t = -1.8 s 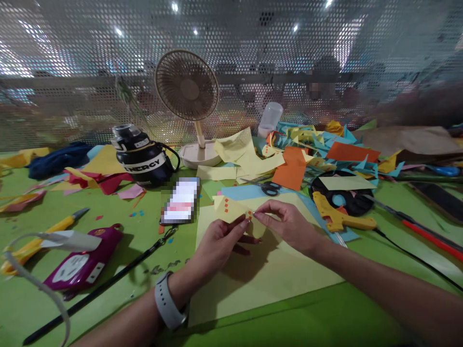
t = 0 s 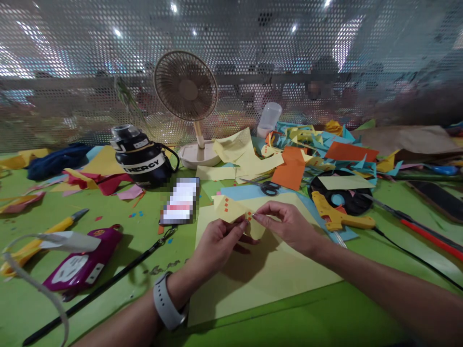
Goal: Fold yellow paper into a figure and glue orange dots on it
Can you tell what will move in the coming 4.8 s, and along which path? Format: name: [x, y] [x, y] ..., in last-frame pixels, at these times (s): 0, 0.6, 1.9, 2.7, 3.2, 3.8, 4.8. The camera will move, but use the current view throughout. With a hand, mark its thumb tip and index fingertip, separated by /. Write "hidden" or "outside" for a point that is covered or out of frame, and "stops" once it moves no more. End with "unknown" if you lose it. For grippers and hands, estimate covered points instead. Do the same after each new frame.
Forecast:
folded yellow paper figure with orange dots: [239, 210] [239, 210] [229, 208] [231, 215] [221, 208] stops
left hand: [254, 224]/[258, 226] [253, 224]/[257, 226] [246, 217]/[245, 221] [252, 230]/[247, 225] [242, 214]/[238, 211] [244, 217]/[240, 215] [247, 223]/[242, 219]
right hand: [255, 216]/[254, 220] [254, 217]/[254, 220] [280, 204]/[282, 206] [251, 209]/[266, 227] [310, 222]/[311, 233] [359, 232]/[350, 229] [361, 227]/[340, 204]

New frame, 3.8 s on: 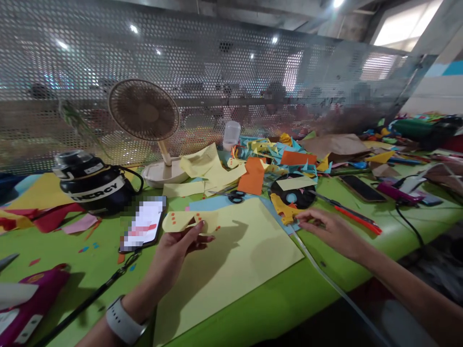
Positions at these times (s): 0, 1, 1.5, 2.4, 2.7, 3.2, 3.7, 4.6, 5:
folded yellow paper figure with orange dots: [187, 221] [189, 219] [188, 218] [185, 211] [185, 212] [187, 213] [187, 214] stops
yellow hot glue gun: [284, 210] [289, 209] [280, 209] [239, 208] [236, 221] stops
right hand: [300, 219]/[297, 218] [306, 215]/[291, 199] [282, 217]/[277, 206] [230, 226]/[232, 222] [227, 234]/[232, 223] [226, 233]/[228, 233] stops

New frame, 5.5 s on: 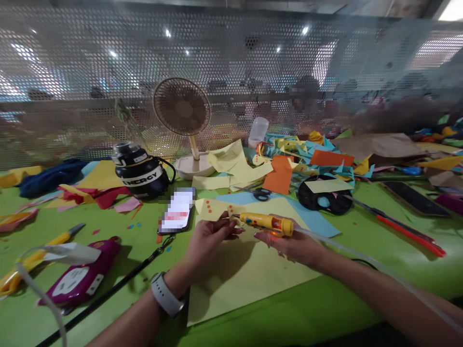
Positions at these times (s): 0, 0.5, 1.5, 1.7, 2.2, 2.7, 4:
folded yellow paper figure with orange dots: [220, 208] [220, 209] [212, 204] [206, 203] [207, 204] [209, 205] [224, 214]
yellow hot glue gun: [266, 223] [268, 223] [290, 209] [307, 205] [311, 210] [315, 217] [315, 217]
left hand: [241, 224]/[239, 222] [241, 224]/[239, 223] [234, 215]/[234, 220] [226, 211]/[226, 214] [229, 212]/[228, 216] [230, 214]/[230, 215] [244, 226]/[244, 225]
right hand: [254, 234]/[256, 231] [255, 234]/[257, 230] [273, 223]/[279, 220] [302, 217]/[308, 209] [279, 227]/[272, 201] [245, 256]/[238, 226] [253, 232]/[238, 216]

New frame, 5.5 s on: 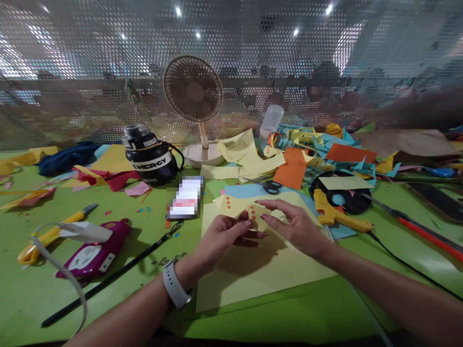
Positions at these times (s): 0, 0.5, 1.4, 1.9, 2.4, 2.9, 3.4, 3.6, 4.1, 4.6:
folded yellow paper figure with orange dots: [241, 207] [241, 207] [239, 208] [237, 209] [238, 207] [232, 203] [247, 211] [281, 159] [294, 143] [294, 143]
left hand: [255, 221]/[256, 227] [255, 222]/[256, 224] [258, 223]/[257, 222] [257, 221]/[255, 221] [257, 223]/[257, 222] [255, 221]/[252, 223] [263, 234]/[260, 224] [258, 222]/[254, 212] [263, 233]/[257, 243] [269, 264]/[277, 243]
right hand: [264, 216]/[257, 203] [264, 217]/[256, 204] [264, 220]/[256, 203] [262, 225]/[253, 206] [265, 218]/[256, 202] [284, 196]/[278, 180] [270, 228]/[275, 229] [291, 168]/[295, 172] [278, 198]/[274, 195] [283, 263]/[268, 232]

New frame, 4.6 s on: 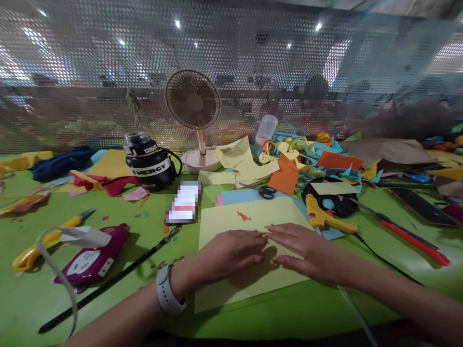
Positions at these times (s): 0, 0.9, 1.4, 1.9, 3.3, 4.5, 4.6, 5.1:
large yellow paper sheet: [259, 248] [261, 243] [259, 260] [256, 248] [267, 274] [259, 251] [270, 263] [296, 259]
left hand: [264, 263]/[271, 244] [242, 216]/[245, 196] [249, 225]/[249, 203] unknown
right hand: [277, 262]/[263, 234] [293, 316]/[265, 252] [277, 301]/[262, 278] [285, 250]/[274, 250] [242, 226]/[239, 207] [301, 240]/[281, 230] [323, 264]/[292, 243] [356, 291]/[340, 288]

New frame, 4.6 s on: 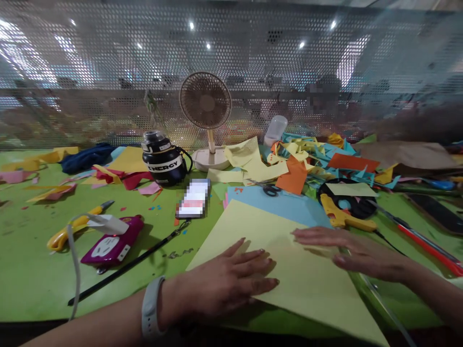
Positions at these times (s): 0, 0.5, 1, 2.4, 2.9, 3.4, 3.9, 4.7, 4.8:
large yellow paper sheet: [276, 258] [298, 257] [282, 236] [281, 230] [268, 214] stops
left hand: [255, 304]/[284, 285] [251, 284]/[275, 264] [244, 234]/[249, 223] [249, 202]/[254, 204] [241, 196]/[241, 195] stops
right hand: [330, 265]/[298, 243] [363, 295]/[347, 291] [319, 265]/[314, 265] [273, 215]/[276, 209] [293, 190]/[289, 191] [298, 192]/[296, 193] [304, 188]/[300, 197] [303, 188]/[303, 199] [302, 188]/[304, 201]

